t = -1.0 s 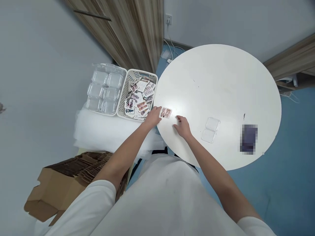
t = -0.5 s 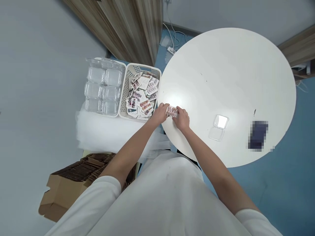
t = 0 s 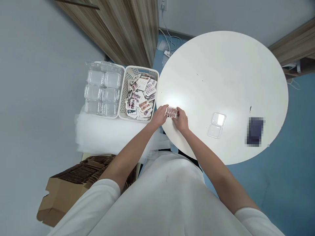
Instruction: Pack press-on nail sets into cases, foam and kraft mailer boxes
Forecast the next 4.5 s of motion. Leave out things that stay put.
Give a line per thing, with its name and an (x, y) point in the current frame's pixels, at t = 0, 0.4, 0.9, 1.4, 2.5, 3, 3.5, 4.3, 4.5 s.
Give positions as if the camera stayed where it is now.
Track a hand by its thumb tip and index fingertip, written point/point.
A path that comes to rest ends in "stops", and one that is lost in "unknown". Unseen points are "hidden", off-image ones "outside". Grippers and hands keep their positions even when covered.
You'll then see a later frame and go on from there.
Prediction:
press-on nail card: (171, 112) (180, 119) (207, 135) (213, 132) (212, 130) (213, 130) (211, 130) (218, 143) (217, 148)
clear hinged plastic case: (216, 125) (216, 125) (216, 125) (216, 125) (216, 125) (216, 125) (216, 125) (222, 140) (222, 145)
left hand: (166, 116)/(169, 106) (175, 123)/(179, 112) (201, 140)/(206, 129) (208, 137)/(212, 126) (207, 135)/(212, 125) (208, 136)/(210, 124) (206, 132)/(204, 124) (216, 146)/(211, 136) (215, 150)/(210, 140)
right hand: (174, 118)/(177, 108) (183, 125)/(188, 113) (210, 142)/(214, 130) (216, 139)/(220, 128) (214, 137)/(218, 126) (217, 137)/(220, 126) (222, 137)/(222, 125) (231, 150)/(232, 139) (231, 155)/(232, 143)

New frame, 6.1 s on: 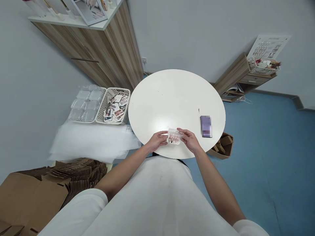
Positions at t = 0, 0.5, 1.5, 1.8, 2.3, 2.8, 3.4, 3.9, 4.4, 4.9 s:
press-on nail card: (174, 138) (175, 136) (179, 129) (180, 129) (183, 126) (184, 126) (157, 124) (137, 116) (134, 113) (135, 113)
clear hinged plastic case: (174, 136) (175, 136) (179, 129) (180, 129) (183, 126) (184, 125) (157, 123) (136, 116) (134, 112) (135, 113)
left hand: (168, 137)/(169, 133) (168, 134)/(170, 132) (175, 133)/(172, 129) (177, 132)/(175, 130) (179, 130)/(177, 127) (180, 129)/(176, 124) (155, 129)/(150, 124) (136, 120)/(133, 116) (136, 118)/(131, 113) (136, 120)/(130, 114)
right hand: (182, 134)/(180, 132) (182, 134)/(180, 133) (184, 132)/(185, 128) (186, 131)/(186, 127) (188, 128)/(188, 124) (188, 128)/(189, 123) (159, 128)/(161, 119) (139, 119)/(143, 113) (138, 118)/(139, 114) (138, 120)/(142, 112)

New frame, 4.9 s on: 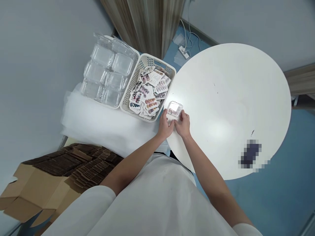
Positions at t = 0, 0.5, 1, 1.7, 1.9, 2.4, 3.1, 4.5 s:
white foam sheet: (108, 125) (108, 125) (108, 125) (108, 125) (108, 125) (101, 121) (98, 123) (101, 132)
left hand: (173, 121)/(167, 109) (173, 125)/(165, 113) (157, 152)/(153, 143) (136, 143)/(132, 136) (132, 139)/(129, 132) (132, 137)/(129, 132) (127, 137)/(126, 132) (118, 135)/(113, 131)
right hand: (174, 121)/(181, 109) (177, 126)/(185, 112) (175, 146)/(173, 139) (140, 144)/(139, 135) (134, 137)/(134, 127) (134, 129)/(133, 122) (130, 134)/(130, 132) (127, 142)/(126, 137)

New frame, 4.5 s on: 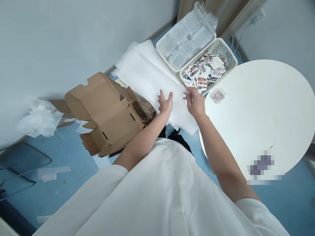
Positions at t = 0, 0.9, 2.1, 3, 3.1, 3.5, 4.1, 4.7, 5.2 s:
press-on nail card: (218, 96) (218, 96) (218, 96) (218, 96) (218, 96) (218, 96) (217, 96) (221, 101) (234, 132)
clear hinged plastic case: (218, 96) (218, 96) (218, 96) (218, 96) (218, 96) (218, 96) (217, 96) (221, 101) (235, 133)
white foam sheet: (157, 84) (225, 136) (238, 135) (234, 135) stops
right hand: (188, 95)/(186, 92) (255, 149)/(260, 148) (237, 159)/(239, 156) (229, 155)/(231, 150) (230, 156)/(231, 150) (230, 154)/(232, 148) (218, 116)/(222, 110) (218, 112)/(223, 106) (232, 143)/(237, 138)

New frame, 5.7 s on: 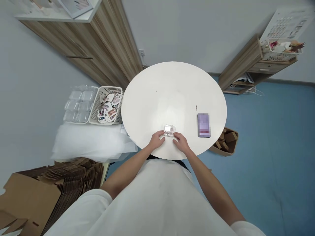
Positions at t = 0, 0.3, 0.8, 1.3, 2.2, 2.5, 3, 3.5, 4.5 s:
left hand: (164, 138)/(166, 132) (163, 140)/(165, 135) (162, 141)/(164, 136) (160, 152)/(161, 144) (156, 133)/(157, 133) (156, 131)/(156, 133) (159, 132)/(165, 131) (164, 140)/(166, 133) (162, 141)/(162, 140)
right hand: (174, 140)/(172, 134) (174, 142)/(172, 135) (173, 145)/(172, 139) (170, 146)/(169, 147) (182, 137)/(181, 140) (182, 136)/(181, 139) (178, 136)/(174, 134) (171, 141)/(171, 135) (170, 141)/(170, 140)

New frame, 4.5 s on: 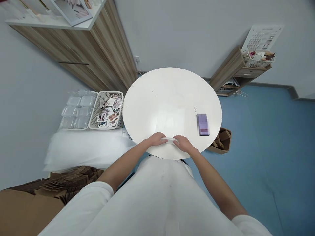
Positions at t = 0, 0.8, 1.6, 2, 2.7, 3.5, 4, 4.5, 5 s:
white foam sheet: (170, 127) (170, 128) (170, 131) (169, 135) (167, 132) (170, 132) (168, 132) stops
left hand: (167, 141)/(166, 141) (158, 134)/(157, 135) (166, 146)/(170, 138) (166, 149)/(169, 143) (159, 135)/(157, 137) (165, 140)/(165, 132) (169, 149)/(173, 138) (169, 152)/(174, 141) (165, 151)/(170, 144)
right hand: (175, 141)/(174, 140) (182, 136)/(179, 132) (174, 146)/(173, 142) (175, 150)/(173, 145) (176, 133)/(175, 135) (182, 138)/(185, 133) (178, 136)/(179, 135) (175, 139)/(175, 139) (173, 144)/(173, 136)

